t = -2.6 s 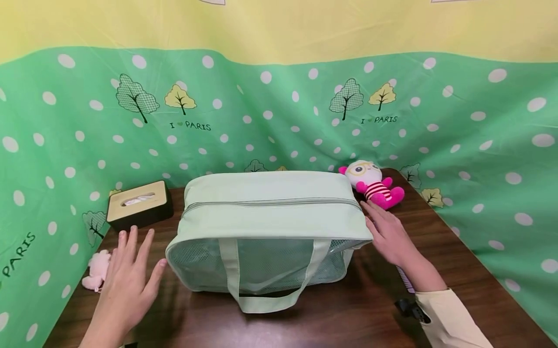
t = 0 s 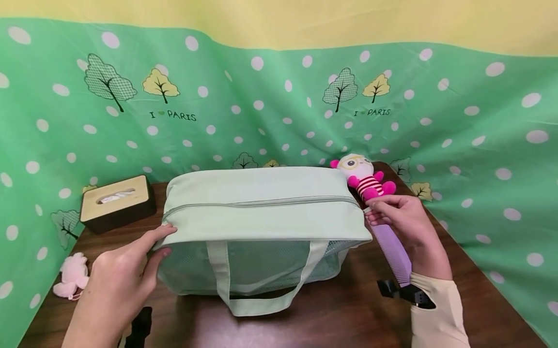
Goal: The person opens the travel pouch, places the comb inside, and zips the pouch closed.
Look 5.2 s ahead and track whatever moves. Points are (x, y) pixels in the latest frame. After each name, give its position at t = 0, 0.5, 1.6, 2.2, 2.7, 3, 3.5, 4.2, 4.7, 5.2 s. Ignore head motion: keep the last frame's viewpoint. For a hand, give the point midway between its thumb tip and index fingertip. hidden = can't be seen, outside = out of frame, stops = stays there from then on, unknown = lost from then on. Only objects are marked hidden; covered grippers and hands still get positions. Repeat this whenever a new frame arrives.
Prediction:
right hand: (379, 205) (384, 211) (389, 201) (383, 196) (379, 201) (383, 199) (379, 196) (378, 196) (374, 193) (361, 191)

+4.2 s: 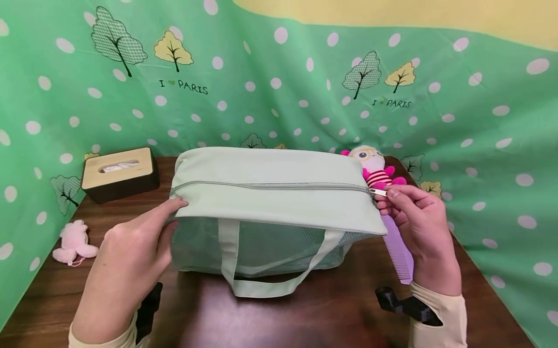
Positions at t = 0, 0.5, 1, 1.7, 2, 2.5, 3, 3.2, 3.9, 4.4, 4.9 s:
mint green zippered travel pouch: (273, 213) (272, 214) (273, 215) (269, 215) (268, 215) (268, 214) (266, 214) (266, 213) (260, 213) stops
right hand: (398, 190) (394, 186) (382, 183) (365, 176) (357, 172) (333, 169) (316, 167) (307, 164) (274, 159) (247, 160) (220, 162)

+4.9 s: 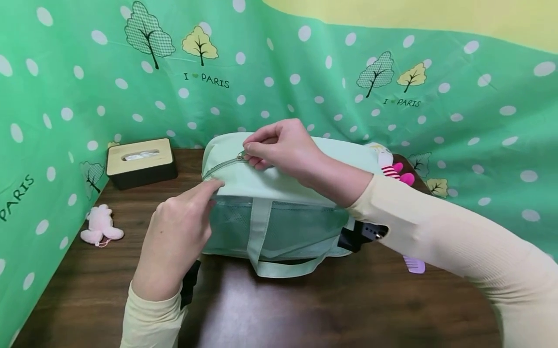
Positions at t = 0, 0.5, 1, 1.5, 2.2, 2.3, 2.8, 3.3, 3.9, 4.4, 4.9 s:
mint green zippered travel pouch: (288, 196) (287, 197) (288, 198) (288, 201) (297, 201) stops
purple plastic comb: (413, 262) (413, 262) (413, 262) (413, 262) (413, 262) (413, 262) (414, 241) (415, 239) (438, 200) (428, 181) (387, 176)
right hand: (252, 149) (232, 153) (220, 157) (227, 149) (422, 178) (417, 197) (410, 232) (412, 231) (429, 193) (417, 179) (388, 184)

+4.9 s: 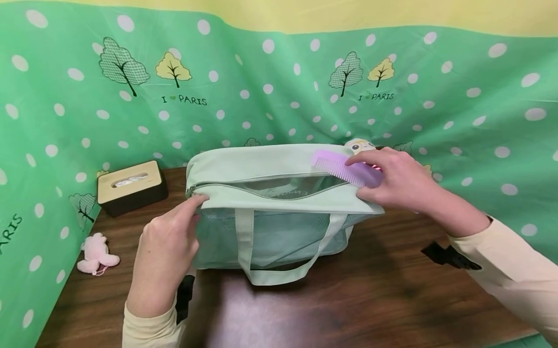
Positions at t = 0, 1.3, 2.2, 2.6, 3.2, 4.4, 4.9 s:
purple plastic comb: (353, 170) (291, 168) (284, 228) stops
left hand: (207, 208) (207, 211) (200, 219) (203, 217) (208, 217) (203, 220) (202, 219)
right hand: (364, 177) (305, 173) (296, 170) (251, 175) (202, 198) (223, 180) (246, 171)

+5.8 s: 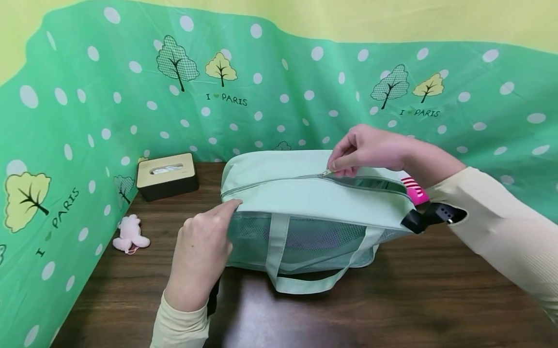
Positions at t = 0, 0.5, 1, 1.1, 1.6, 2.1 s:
right hand: (339, 171) (370, 170) (399, 174) (402, 174) (423, 178) unknown

